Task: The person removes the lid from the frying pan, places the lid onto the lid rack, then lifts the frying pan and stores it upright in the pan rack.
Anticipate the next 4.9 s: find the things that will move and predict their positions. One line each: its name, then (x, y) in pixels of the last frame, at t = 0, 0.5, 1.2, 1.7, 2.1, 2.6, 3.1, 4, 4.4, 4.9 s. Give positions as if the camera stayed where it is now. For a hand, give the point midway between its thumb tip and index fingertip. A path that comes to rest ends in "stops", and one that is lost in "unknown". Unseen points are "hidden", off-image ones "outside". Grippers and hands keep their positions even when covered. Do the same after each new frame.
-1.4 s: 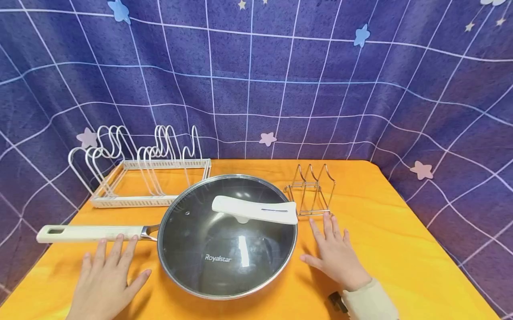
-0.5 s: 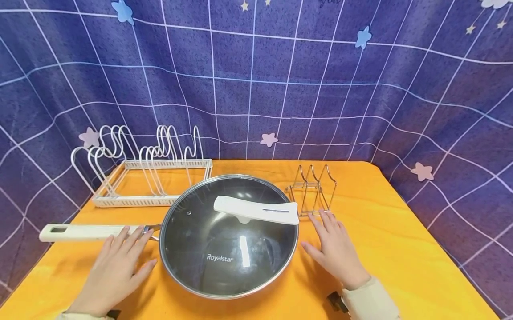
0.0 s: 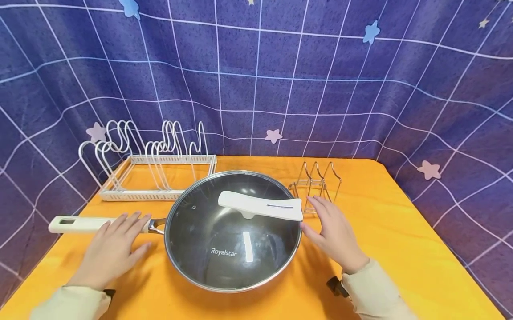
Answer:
left hand: (145, 230) (138, 227) stops
right hand: (299, 211) (287, 206) (277, 207) (271, 209) (263, 210) (257, 211) (258, 212) stops

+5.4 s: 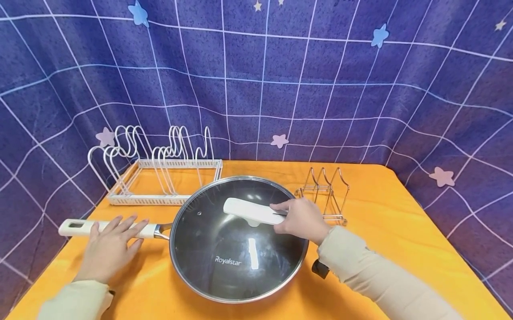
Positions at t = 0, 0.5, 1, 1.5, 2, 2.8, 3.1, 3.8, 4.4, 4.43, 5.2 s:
glass lid with white handle: (240, 236) (241, 237) (241, 234) (247, 228) (253, 216) (270, 205) (285, 199) (323, 195) (368, 192) (371, 191) (429, 197)
left hand: (140, 231) (139, 232) (139, 233) (139, 232) (139, 232) (158, 220) (172, 221) (223, 214) (251, 195) (252, 194) (294, 179)
right hand: (268, 217) (269, 218) (270, 218) (278, 216) (283, 209) (300, 204) (313, 201) (356, 198) (401, 200) (405, 201) (466, 207)

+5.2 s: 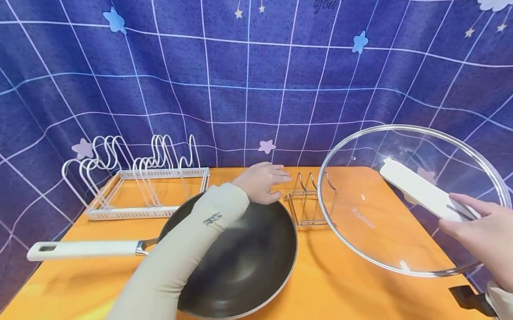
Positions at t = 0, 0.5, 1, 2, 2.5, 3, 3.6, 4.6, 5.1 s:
glass lid with white handle: (413, 199) (423, 206) (428, 207) (432, 195) (434, 186) (427, 177) (421, 174) (401, 173) (395, 170)
left hand: (281, 186) (295, 188) (298, 196) stops
right hand: (447, 208) (458, 214) (462, 214) (463, 206) (460, 196) (449, 187) (438, 182) (411, 173) (400, 169)

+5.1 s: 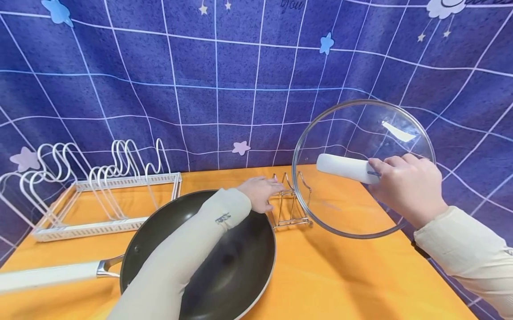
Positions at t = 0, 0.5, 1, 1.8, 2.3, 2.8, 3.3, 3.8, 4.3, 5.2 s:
glass lid with white handle: (363, 168) (358, 170) (352, 177) (347, 181) (345, 180) (343, 178) (341, 177) (340, 177) (338, 176) (334, 174)
right hand: (367, 167) (364, 166) (356, 171) (350, 179) (349, 177) (345, 172) (342, 171) (340, 171) (337, 174) (331, 173)

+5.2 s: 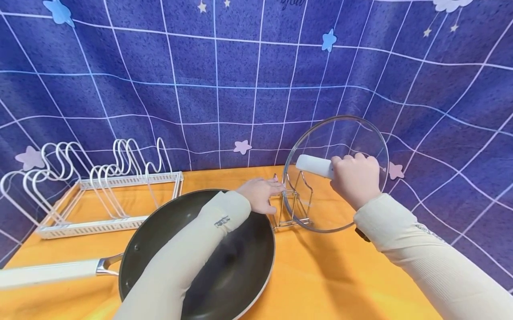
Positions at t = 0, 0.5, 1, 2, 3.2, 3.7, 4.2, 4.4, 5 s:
dark frying pan with white handle: (198, 258) (198, 258) (198, 258) (198, 258) (198, 258) (199, 259) (199, 260) (198, 260) (202, 247)
left hand: (276, 199) (275, 199) (274, 199) (191, 220) (48, 274) (56, 270) (64, 273) (71, 271) (74, 272)
right hand: (332, 173) (332, 174) (330, 175) (288, 209) (265, 243) (263, 252) (262, 244) (261, 245) (264, 227)

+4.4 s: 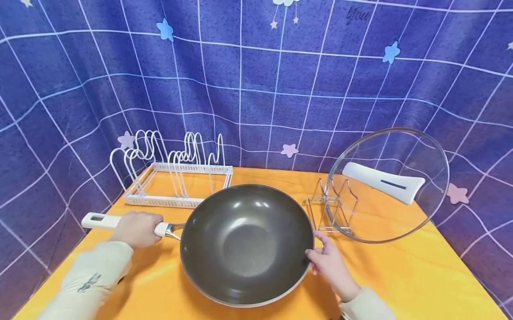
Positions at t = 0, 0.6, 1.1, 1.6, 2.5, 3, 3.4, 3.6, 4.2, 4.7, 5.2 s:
dark frying pan with white handle: (244, 244) (249, 234) (252, 232) (252, 232) (259, 225) (259, 226) (259, 220) (260, 215) stops
left hand: (150, 233) (153, 234) (155, 233) (136, 240) (140, 255) (135, 258) (136, 258) (141, 255) (148, 253) (144, 262) (143, 261)
right hand: (303, 241) (307, 226) (308, 225) (306, 243) (313, 225) (311, 235) (313, 227) (313, 221) stops

